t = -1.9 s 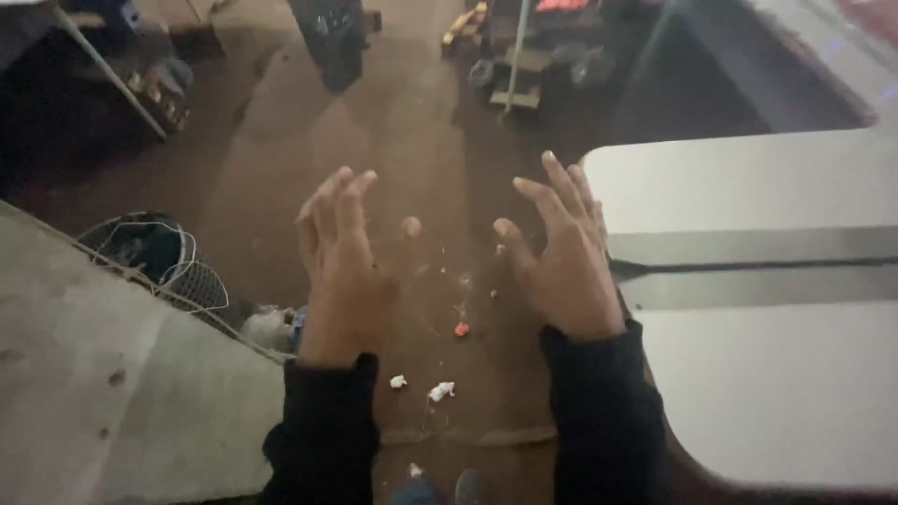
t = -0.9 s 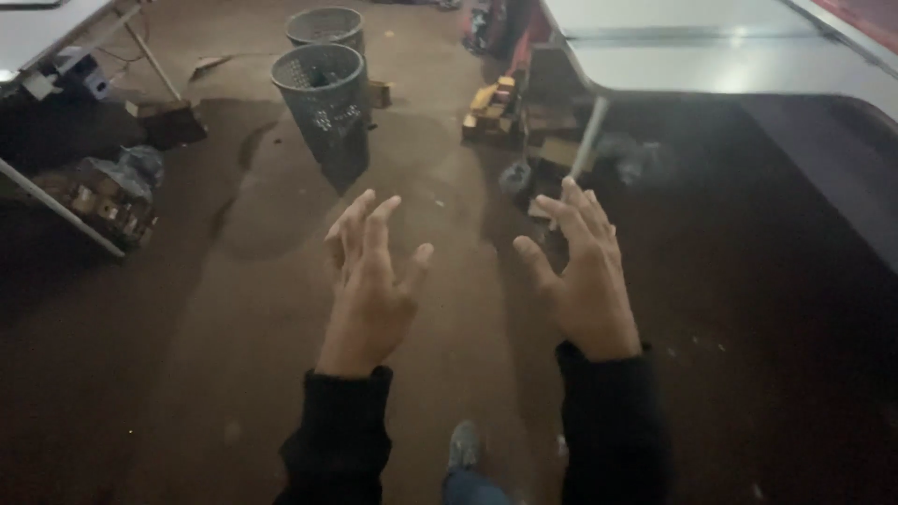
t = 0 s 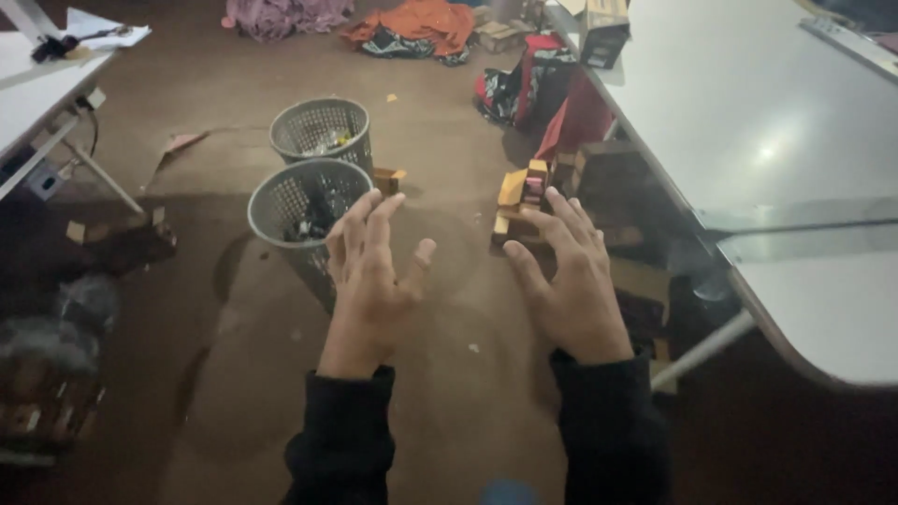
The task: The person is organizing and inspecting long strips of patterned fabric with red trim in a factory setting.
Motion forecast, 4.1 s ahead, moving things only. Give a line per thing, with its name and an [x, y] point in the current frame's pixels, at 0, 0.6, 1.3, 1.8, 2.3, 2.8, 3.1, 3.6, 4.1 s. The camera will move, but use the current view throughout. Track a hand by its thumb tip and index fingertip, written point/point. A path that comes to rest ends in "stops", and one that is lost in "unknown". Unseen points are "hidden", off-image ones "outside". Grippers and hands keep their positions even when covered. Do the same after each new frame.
black fabric with large white embroidery and red trim: [522, 81] [522, 81] [522, 81] [522, 81] [522, 81] [522, 81] [552, 74] [544, 50] outside
left hand: [427, 246]/[402, 198] [417, 51]/[410, 34] outside outside outside [556, 19]/[562, 18] [549, 79]/[553, 79] [564, 44]/[572, 43] outside
right hand: [505, 247]/[521, 215] [450, 60]/[462, 50] outside outside outside [558, 41]/[566, 39] [554, 62]/[564, 58] [549, 43]/[562, 41] outside

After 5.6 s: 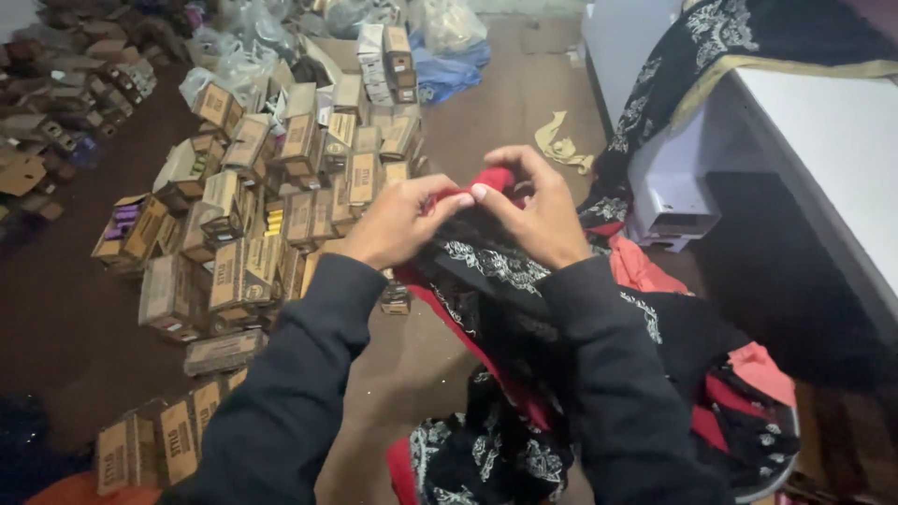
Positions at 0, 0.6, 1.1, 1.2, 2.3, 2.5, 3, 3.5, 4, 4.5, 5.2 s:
black fabric with large white embroidery and red trim: [498, 330] [499, 380] [524, 399] [523, 403] [490, 404] [476, 371] [460, 347] [427, 330] [405, 252] [461, 334] [467, 311]
left hand: [464, 201]/[469, 199] [462, 209]/[463, 210] [547, 341]/[557, 225] [539, 321]/[551, 235] [491, 305]/[490, 285] [446, 281]/[450, 266] [430, 288]/[435, 270] [440, 289]/[440, 274] [353, 194]/[353, 196] [421, 258]/[416, 260] [418, 218]/[413, 212]
right hand: [473, 193]/[487, 161] [449, 295]/[478, 205] [558, 254]/[560, 250] [566, 265]/[567, 257] [495, 330]/[503, 309] [492, 347]/[538, 292] [513, 270]/[516, 224] [443, 302]/[455, 254] [467, 279]/[465, 250] [536, 331]/[526, 311] [536, 281]/[535, 286]

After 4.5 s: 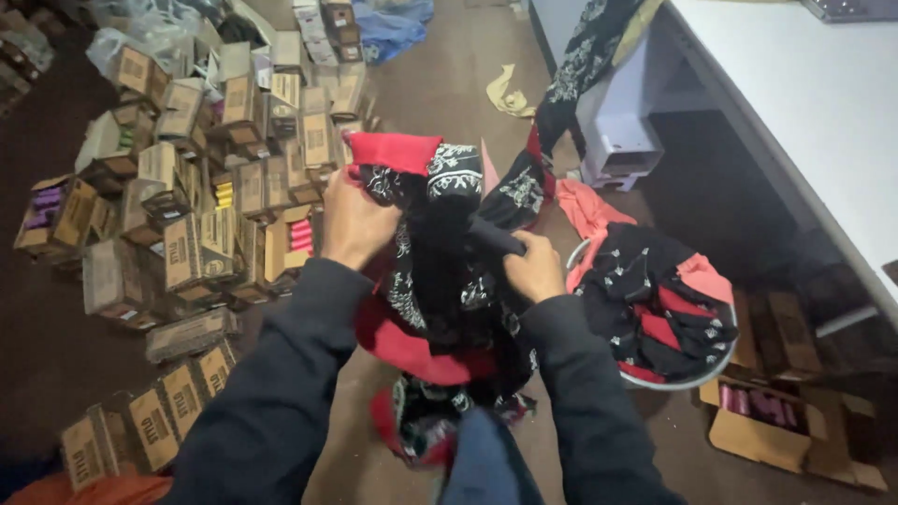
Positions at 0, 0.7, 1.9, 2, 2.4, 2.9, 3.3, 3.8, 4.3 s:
black fabric with large white embroidery and red trim: [438, 281] [440, 261] [448, 294] stops
black fabric with small white motifs and red trim: [650, 309] [650, 309] [650, 309] [650, 309] [650, 309] [666, 300] [707, 296] [818, 243] outside
coral pink cloth: [589, 213] [589, 213] [589, 213] [589, 213] [589, 213] [589, 213] [628, 223] [677, 222] [667, 158]
left hand: [398, 188]/[393, 192] [388, 156]/[382, 152] [660, 277]/[652, 245] [658, 280]/[653, 253] [651, 279]/[646, 261] [645, 300]/[644, 288] [696, 289]/[685, 268] [718, 180]/[726, 187] [840, 6]/[832, 27]
right hand: [512, 259]/[501, 243] [509, 211]/[507, 217] [658, 290]/[665, 281] [659, 296]/[666, 284] [667, 309]/[669, 299] [690, 302]/[694, 289] [710, 257]/[706, 259] [768, 158]/[758, 160] [883, 7]/[895, 5]

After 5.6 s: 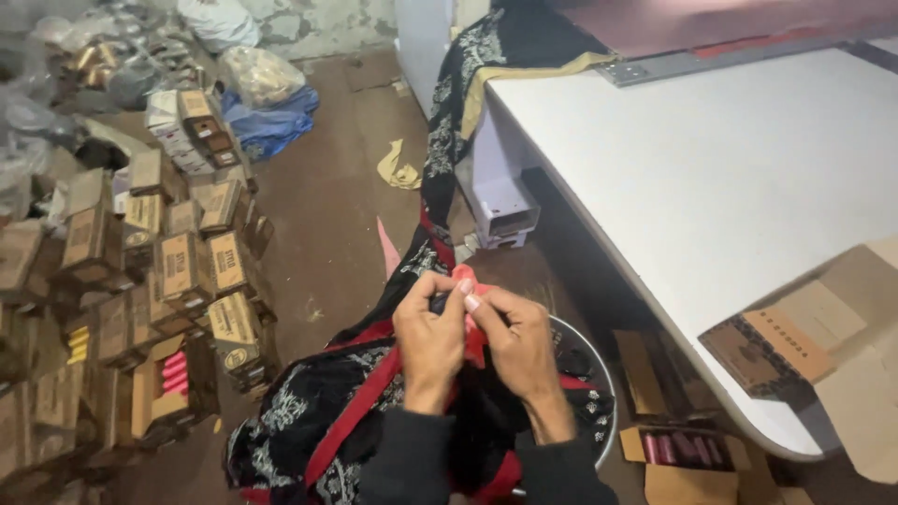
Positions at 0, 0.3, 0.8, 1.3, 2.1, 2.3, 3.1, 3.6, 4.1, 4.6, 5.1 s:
black fabric with small white motifs and red trim: [484, 414] [480, 407] [498, 367] [489, 354] [483, 386] [485, 402] [451, 385] [465, 381] [432, 371] [479, 383] [464, 362]
coral pink cloth: [471, 311] [488, 298] [509, 294] [512, 286] [500, 297] [492, 307] [531, 299] [485, 292] [538, 308] [517, 305] [507, 318]
left hand: [467, 281]/[467, 290] [429, 283]/[428, 288] [416, 283]/[425, 290] [397, 278]/[405, 288] [421, 264]/[406, 279] [457, 369]/[443, 365] [284, 304]/[285, 317] [427, 298]/[415, 291] [257, 299]/[276, 326] [428, 333]/[422, 330] [433, 242]/[444, 257]
right hand: [465, 295]/[467, 326] [464, 312]/[467, 341] [542, 275]/[532, 292] [554, 255]/[547, 272] [558, 238]/[570, 277] [526, 242]/[541, 275] [613, 261]/[604, 273] [482, 343]/[483, 294] [592, 253]/[586, 259] [508, 243]/[519, 226] [479, 251]/[488, 263]

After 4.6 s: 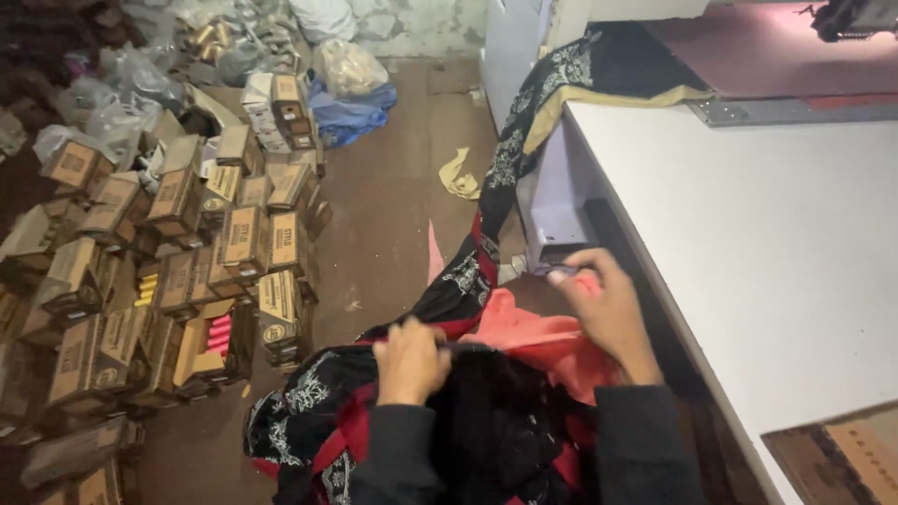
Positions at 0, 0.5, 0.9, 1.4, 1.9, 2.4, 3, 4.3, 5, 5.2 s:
black fabric with small white motifs and red trim: [491, 421] [476, 404] [457, 381] [458, 395] [469, 393] [485, 391] [475, 412] [454, 420] [475, 399] [423, 383]
coral pink cloth: [547, 344] [538, 355] [562, 321] [579, 356] [548, 399] [573, 370] [565, 362] [557, 375] [534, 363] [582, 333]
left hand: [450, 353]/[444, 348] [472, 265]/[480, 282] [331, 219]/[344, 234] [445, 291]/[436, 281] [477, 264]/[497, 279] [440, 207]/[447, 235] [478, 320]/[454, 293] [449, 278]/[442, 268] [450, 257]/[448, 303] [260, 234]/[265, 261]
right hand: [551, 279]/[566, 263] [518, 281]/[525, 295] [600, 247]/[608, 258] [545, 304]/[568, 266] [519, 290]/[509, 307] [507, 248]/[523, 283] [560, 245]/[572, 279] [563, 255]/[576, 273] [532, 248]/[504, 265] [714, 262]/[691, 268]

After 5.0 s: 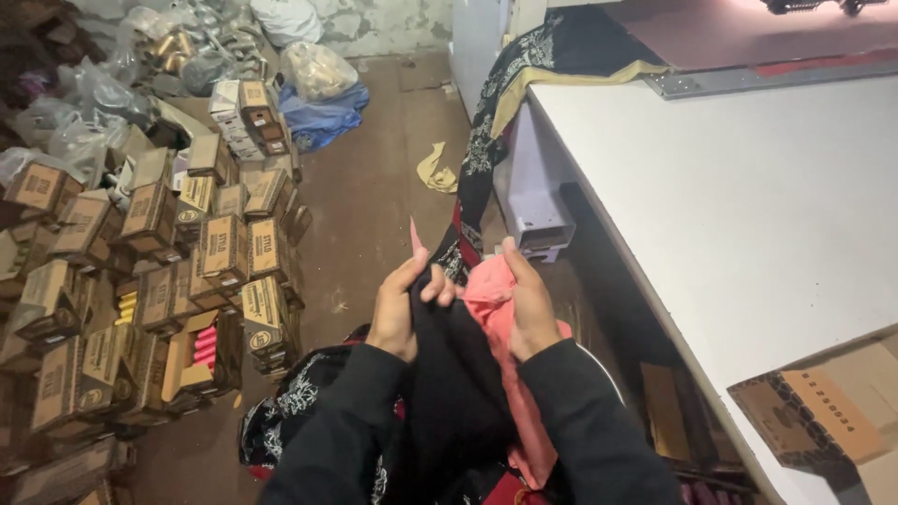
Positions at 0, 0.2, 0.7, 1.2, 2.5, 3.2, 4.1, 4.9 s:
black fabric with small white motifs and red trim: [456, 386] [408, 378] [421, 417] [422, 373] [412, 380] [436, 376] [461, 355] [461, 383]
coral pink cloth: [505, 344] [562, 318] [547, 374] [536, 392] [537, 377] [525, 416] stops
left hand: [422, 251]/[424, 295] [235, 243]/[241, 269] [393, 340]/[391, 330] [408, 264]/[428, 258] [362, 247]/[358, 272] [456, 246]/[453, 236] [466, 287]/[467, 270] [473, 246]/[475, 260]
right hand: [501, 237]/[478, 256] [680, 240]/[661, 248] [516, 319]/[531, 275] [494, 311]/[493, 324] [562, 236]/[580, 270] [452, 310]/[437, 302] [493, 312]/[502, 311] [461, 319]/[452, 309]

